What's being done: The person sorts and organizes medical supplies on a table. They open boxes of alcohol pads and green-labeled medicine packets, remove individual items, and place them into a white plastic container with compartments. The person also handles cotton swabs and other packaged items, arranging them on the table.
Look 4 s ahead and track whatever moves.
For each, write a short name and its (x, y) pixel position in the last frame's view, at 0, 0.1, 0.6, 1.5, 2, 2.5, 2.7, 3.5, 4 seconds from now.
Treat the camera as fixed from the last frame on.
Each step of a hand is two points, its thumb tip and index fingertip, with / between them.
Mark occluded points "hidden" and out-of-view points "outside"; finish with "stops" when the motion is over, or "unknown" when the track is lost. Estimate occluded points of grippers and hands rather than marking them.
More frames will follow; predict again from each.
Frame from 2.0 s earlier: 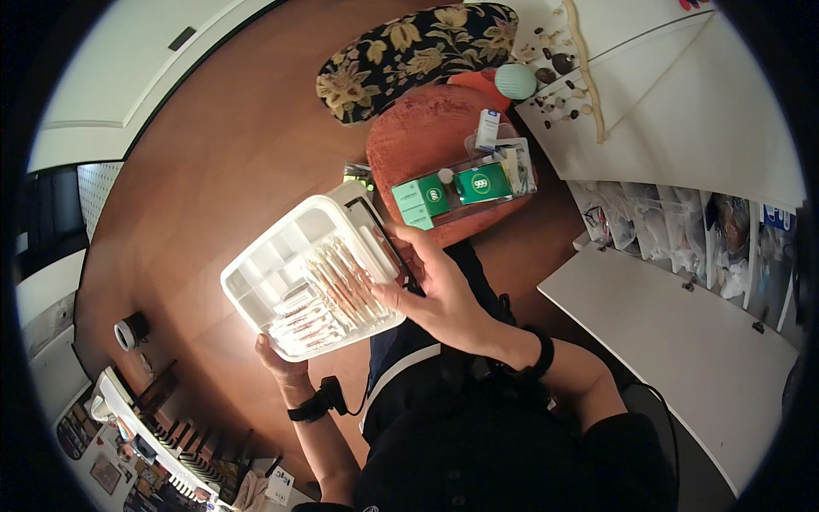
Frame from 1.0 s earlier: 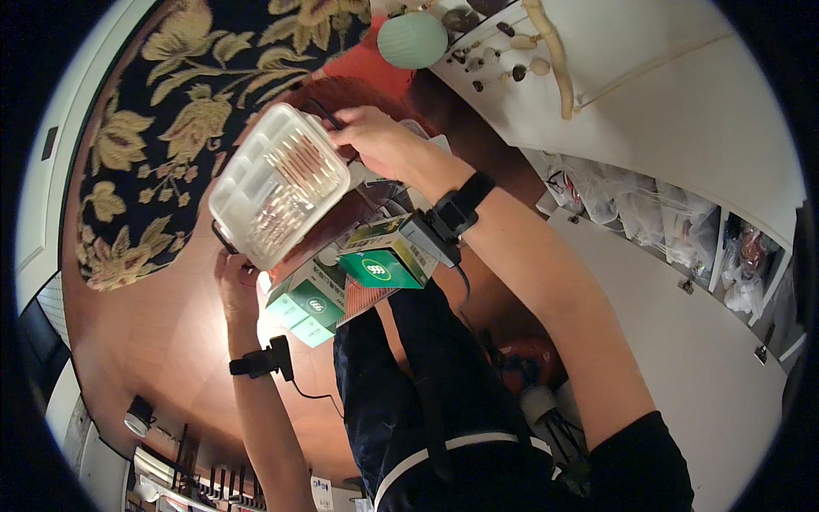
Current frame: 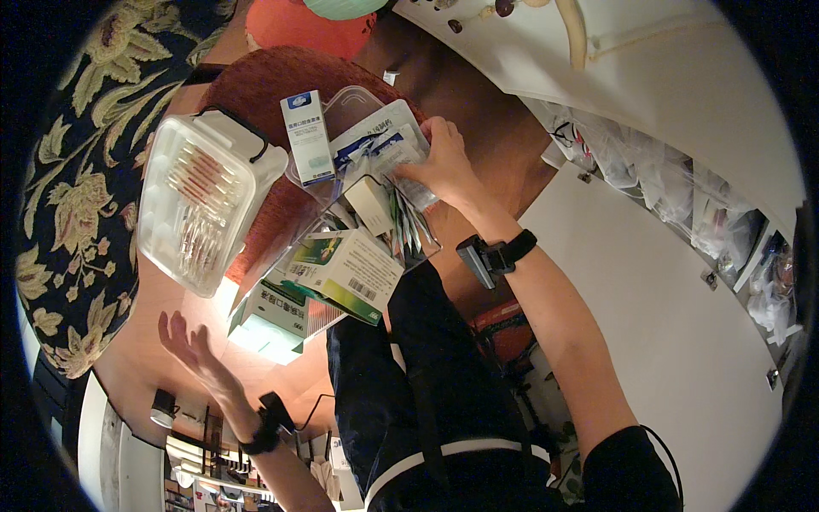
bunch of blue and white medical packets: (388, 151) (387, 152) (384, 153) (469, 138) (505, 162) (490, 211) (503, 188) (421, 124) (409, 147)
large green and white 999 medicine box: (343, 273) (343, 273) (343, 273) (343, 273) (343, 273) (351, 265) (361, 284) (354, 366) (319, 379)
left hand: (198, 320)/(167, 306) (243, 326)/(182, 309) (270, 273)/(268, 241) (269, 264)/(275, 238) (256, 295)/(243, 260) (365, 299)/(311, 256) (369, 317)/(327, 283) (377, 400)/(299, 361) (340, 428)/(271, 360)
right hand: (399, 172)/(421, 131) (399, 171)/(421, 133) (394, 173)/(403, 153) (478, 145)/(483, 129) (537, 175)/(532, 143) (524, 223)/(514, 185) (535, 204)/(527, 163) (425, 134)/(429, 97) (442, 132)/(471, 83)

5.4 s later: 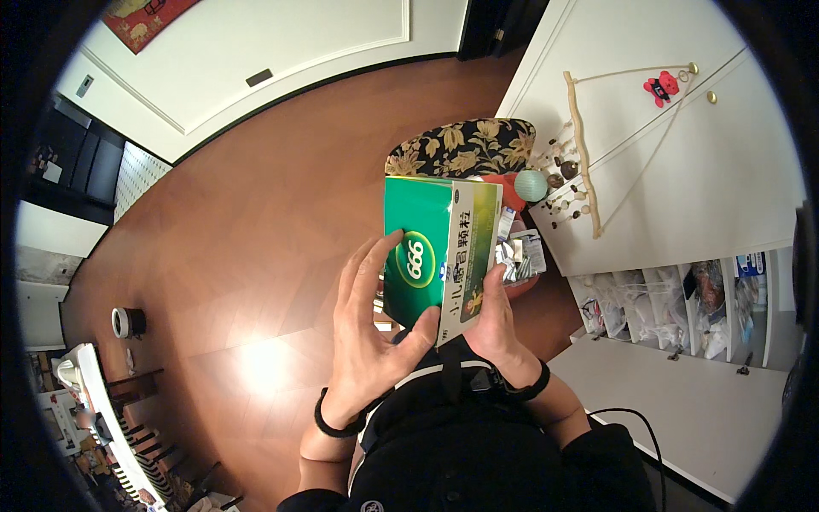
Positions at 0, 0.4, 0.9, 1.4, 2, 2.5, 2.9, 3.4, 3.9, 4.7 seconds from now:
large green and white 999 medicine box: (442, 259) (448, 261) (479, 256) (427, 282) (401, 302) (368, 316) (359, 321) (358, 316) (362, 311) (368, 309)
left hand: (435, 314)/(395, 235) (430, 324)/(405, 241) (452, 328)/(440, 270) (384, 317)/(411, 272) (357, 318)/(364, 275) (283, 302)/(267, 257) (258, 311)/(251, 257) (262, 312)/(249, 265) (266, 320)/(265, 269) (301, 281)/(305, 226)
right hand: (498, 264)/(455, 235) (510, 273)/(462, 241) (539, 282)/(478, 246) (457, 296)/(478, 210) (437, 294)/(452, 228) (441, 325)/(447, 240) (437, 342)/(451, 244) (429, 329)/(441, 239) (428, 318)/(440, 233) (404, 282)/(404, 229)

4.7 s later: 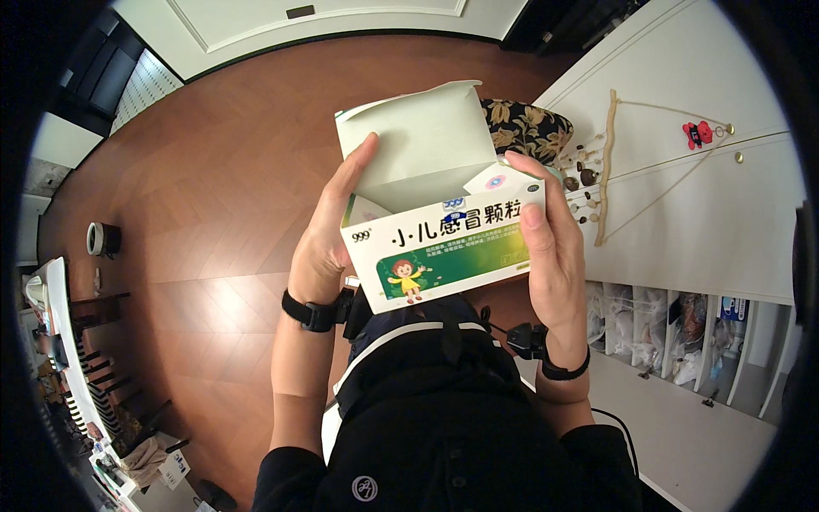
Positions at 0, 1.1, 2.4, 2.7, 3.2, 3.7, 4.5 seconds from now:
large green and white 999 medicine box: (444, 234) (493, 200) (672, 161) (716, 163) (744, 173) (770, 191) (695, 232)
left hand: (379, 187)/(391, 133) (353, 116)/(454, 139) (525, 135)/(607, 143) (547, 144)/(618, 150) (564, 166)/(625, 165) (569, 181)/(622, 171) (641, 300)/(626, 201)
right hand: (526, 205)/(511, 163) (589, 182)/(555, 133) (678, 193)/(631, 129) (713, 209)/(678, 138) (730, 223)/(707, 148) (747, 231)/(734, 152) (677, 202)/(650, 148)

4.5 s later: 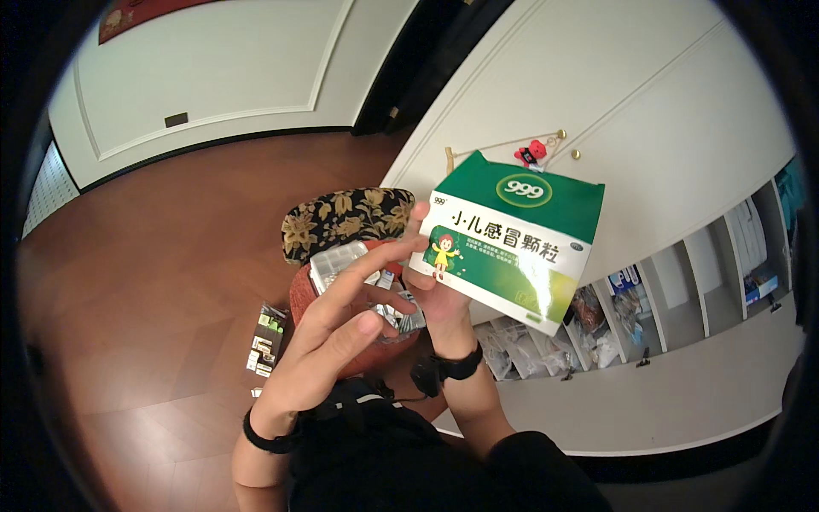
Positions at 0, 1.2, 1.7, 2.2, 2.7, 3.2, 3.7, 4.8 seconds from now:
large green and white 999 medicine box: (507, 243) (510, 269) (392, 277) (385, 297) (479, 309) (521, 273) (554, 286) (559, 295)
left hand: (381, 316)/(405, 250) (365, 348)/(389, 269) (300, 343)/(312, 242) (355, 370)/(296, 232) (438, 379)/(392, 251) (462, 249)/(471, 238) (516, 239)/(528, 236) (531, 261)/(553, 255)
right hand: (483, 228)/(439, 196) (473, 242)/(432, 225) (471, 274)/(459, 214) (461, 348)/(463, 250) (542, 318)/(554, 250) (591, 284)/(565, 223) (589, 299)/(597, 244) (592, 305)/(592, 258)

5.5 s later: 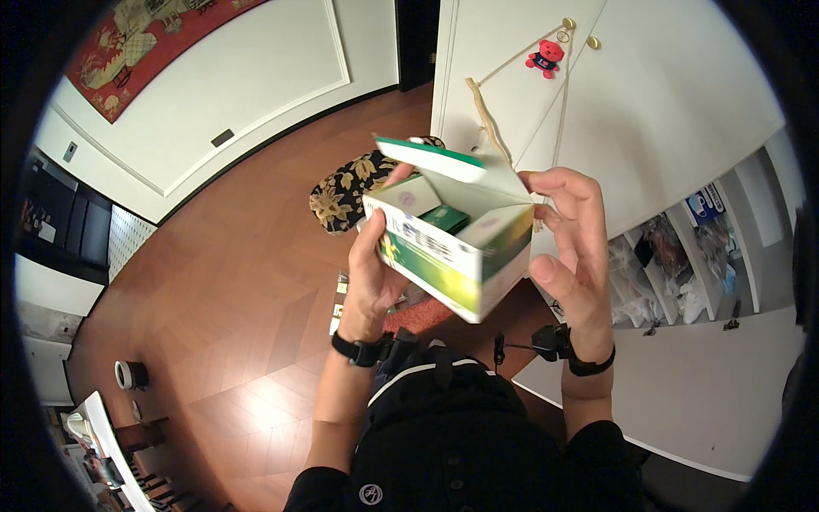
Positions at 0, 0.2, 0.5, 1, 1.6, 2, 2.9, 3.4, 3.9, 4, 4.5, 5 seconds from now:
large green and white 999 medicine box: (449, 237) (419, 249) (368, 258) (300, 267) (283, 309) (280, 306) (256, 296) (288, 280) (348, 310) (363, 308) (417, 305) (438, 298)
left hand: (381, 203)/(412, 168) (376, 260)/(353, 179) (345, 287)/(317, 209) (286, 285)/(265, 225) (284, 325)/(273, 257) (282, 315)/(271, 257) (278, 349)/(252, 278) (285, 322)/(257, 263) (335, 339)/(325, 319) (349, 337)/(339, 320) (396, 307)/(388, 300) (417, 301)/(410, 294)
right hand: (530, 264)/(531, 176) (483, 269)/(480, 197) (419, 265)/(411, 237) (320, 264)/(305, 237) (295, 291)/(274, 276) (272, 292)/(259, 289) (240, 271)/(214, 272) (322, 287)/(297, 270) (361, 314)/(359, 302) (378, 306)/(381, 288) (430, 311)/(442, 283) (458, 290)/(459, 281)

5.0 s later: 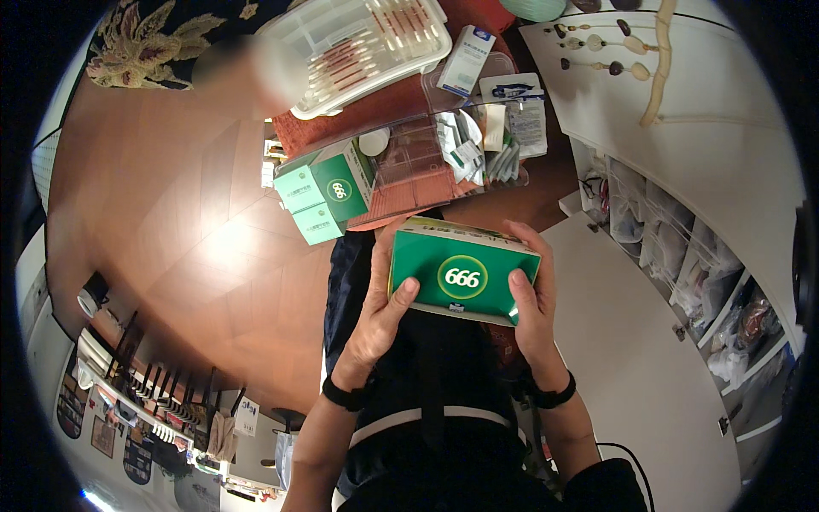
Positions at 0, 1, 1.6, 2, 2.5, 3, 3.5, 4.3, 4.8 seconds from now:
large green and white 999 medicine box: (463, 273) (421, 245) (418, 244) (452, 243) (442, 259) (435, 247) (442, 247) (414, 242) (423, 251)
small green 999 medicine box: (342, 183) (342, 183) (349, 227) (403, 228) (412, 176) (430, 157) (423, 155) stops
small white bottle: (374, 141) (374, 141) (374, 141) (374, 141) (374, 141) (374, 141) (374, 141) (366, 168) (361, 186)
left hand: (414, 278)/(393, 225) (347, 214)/(279, 175) (344, 290)/(345, 227) (392, 280)/(416, 246) (406, 225)/(403, 153) (425, 186)/(423, 120) (402, 191)/(411, 128) (373, 163)/(375, 129) (368, 198)/(354, 170)
right hand: (515, 273)/(515, 226) (440, 241)/(441, 202) (435, 242)/(435, 206) (441, 251)/(444, 207) (437, 260)/(440, 220) (440, 253)/(442, 210) (441, 251)/(443, 211) (425, 254)/(429, 194) (437, 264)/(439, 213)

